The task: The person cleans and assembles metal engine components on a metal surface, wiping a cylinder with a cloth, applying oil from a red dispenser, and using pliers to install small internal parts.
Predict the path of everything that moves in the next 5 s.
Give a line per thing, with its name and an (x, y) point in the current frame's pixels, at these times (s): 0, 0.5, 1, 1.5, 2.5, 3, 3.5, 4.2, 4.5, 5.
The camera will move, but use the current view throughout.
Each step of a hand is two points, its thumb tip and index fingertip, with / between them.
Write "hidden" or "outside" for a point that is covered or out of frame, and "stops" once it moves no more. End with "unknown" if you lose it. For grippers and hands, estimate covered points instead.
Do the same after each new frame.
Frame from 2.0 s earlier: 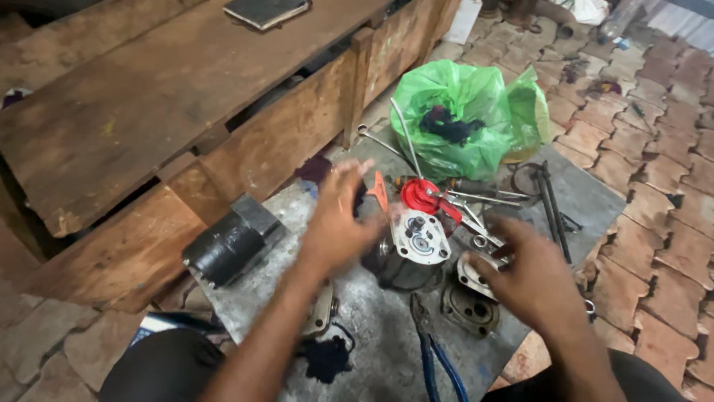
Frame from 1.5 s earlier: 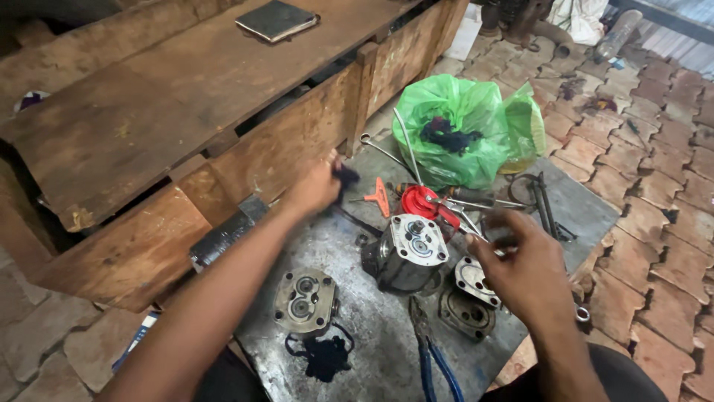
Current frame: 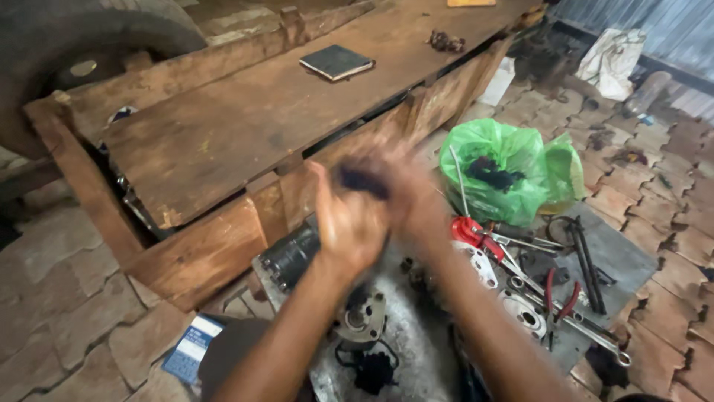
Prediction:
dark purple cleaning rag: (364, 181) (369, 194) (428, 208) (439, 168) (667, 217) (570, 212) (521, 205) (505, 175) (520, 161) (440, 294)
blue-handled pliers: (460, 355) (460, 355) (460, 355) (460, 355) (531, 381) (435, 248) (476, 226) (462, 211) (433, 226) (391, 216)
left hand: (296, 164)/(380, 133) (367, 175)/(380, 188) (394, 181)/(401, 157) (415, 195)/(453, 183) (512, 400)/(523, 361) (424, 216)/(452, 216) (487, 245)/(492, 222) (463, 220)/(475, 210) (422, 200)/(460, 194) (375, 186)/(411, 176)
right hand: (390, 187)/(370, 157) (342, 262)/(354, 216) (472, 149)/(440, 129) (433, 161)/(435, 150) (692, 185)/(665, 194) (595, 213)/(558, 189) (503, 217)/(518, 177) (494, 184)/(486, 183) (502, 188)/(501, 158) (446, 305)/(417, 284)

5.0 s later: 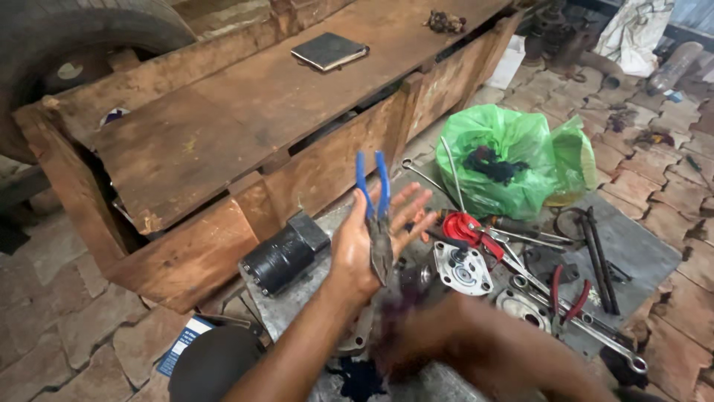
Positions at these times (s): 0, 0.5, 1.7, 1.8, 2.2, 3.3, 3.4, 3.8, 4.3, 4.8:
dark purple cleaning rag: (402, 313) (444, 393) stops
blue-handled pliers: (377, 218) (439, 276) (650, 240) (635, 248) (537, 256) (525, 265) (528, 263) (563, 253) (476, 285) (461, 288)
left hand: (355, 188)/(394, 176) (429, 244)/(469, 246) outside/(486, 397) outside/(493, 384) (440, 301)/(433, 217) (447, 304)/(444, 247) (447, 305)/(444, 250) (447, 312)/(441, 241) (446, 313)/(441, 254) (445, 316)/(434, 255)
right hand: (427, 316)/(394, 294) (479, 288)/(474, 251) (615, 269)/(628, 258) (601, 279)/(615, 262) (539, 278)/(529, 234) (537, 286)/(522, 246) (534, 284)/(518, 249) (546, 275)/(538, 261) (485, 326)/(486, 274) (473, 322)/(467, 276)

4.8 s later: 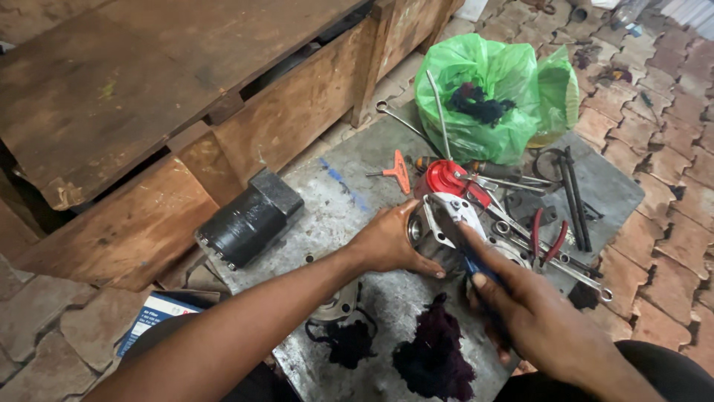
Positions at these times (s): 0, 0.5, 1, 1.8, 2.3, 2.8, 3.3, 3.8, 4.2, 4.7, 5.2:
blue-handled pliers: (466, 252) (459, 253) (466, 247) (463, 247) (472, 249) (569, 211) (521, 228) (503, 246) (569, 211) (561, 210) (520, 175)
left hand: (441, 278)/(424, 211) (441, 278)/(427, 212) (443, 277)/(438, 211) (445, 276)/(438, 213) (448, 278)/(433, 212) (433, 277)/(424, 199) (444, 277)/(438, 198) (442, 272)/(439, 202) (453, 271)/(473, 234) (349, 292)/(321, 242) (393, 348)/(328, 305)
right hand: (475, 286)/(466, 234) (475, 284)/(469, 227) (470, 280)/(461, 229) (469, 283)/(459, 230) (479, 281)/(476, 226) (532, 251)/(534, 216) (514, 254)/(522, 244) (515, 264)/(511, 252) (548, 244)/(547, 233) (542, 238)/(552, 241) (515, 206)/(533, 196)

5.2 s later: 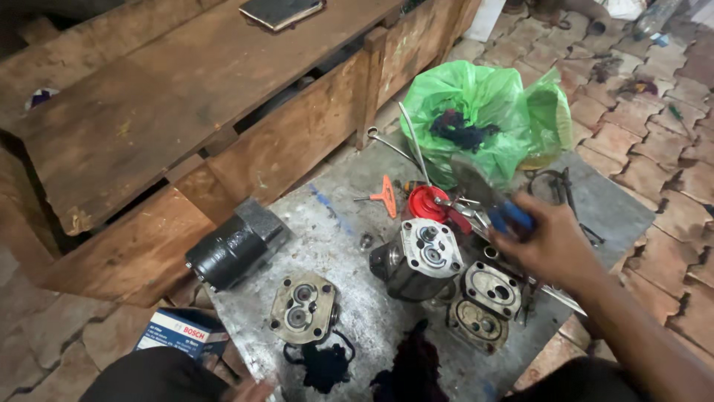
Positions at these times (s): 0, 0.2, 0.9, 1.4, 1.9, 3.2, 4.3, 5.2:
blue-handled pliers: (494, 203) (466, 200) (465, 223) (466, 225) (475, 213) (508, 245) (439, 265) (434, 263)
left hand: (358, 378)/(291, 332) (462, 313)/(384, 262) (452, 283)/(390, 239) (451, 282)/(391, 240) (452, 286)/(392, 239) (452, 285)/(392, 241) (454, 275)/(389, 237) (448, 270)/(390, 238)
right hand: (488, 235)/(509, 224) (472, 224)/(479, 204) (477, 243)/(478, 227) (483, 246)/(487, 230) (479, 234)/(485, 222) (507, 264)/(514, 256) (453, 317)/(454, 246) (440, 318)/(440, 250)

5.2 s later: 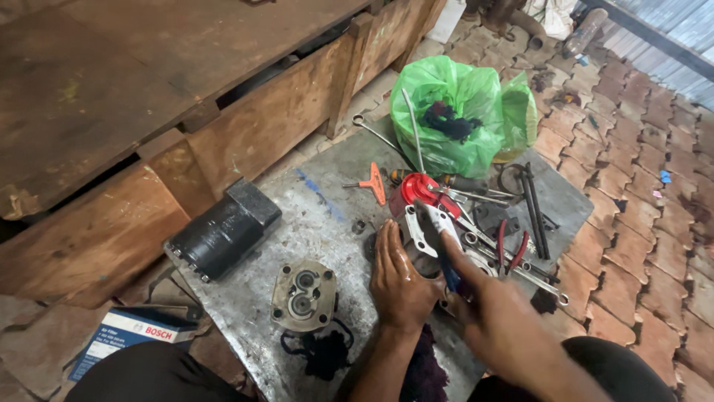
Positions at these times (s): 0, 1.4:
blue-handled pliers: (440, 248) (481, 249)
left hand: (445, 255)/(392, 223) (451, 268)/(397, 226)
right hand: (448, 301)/(444, 234) (492, 293)/(482, 224)

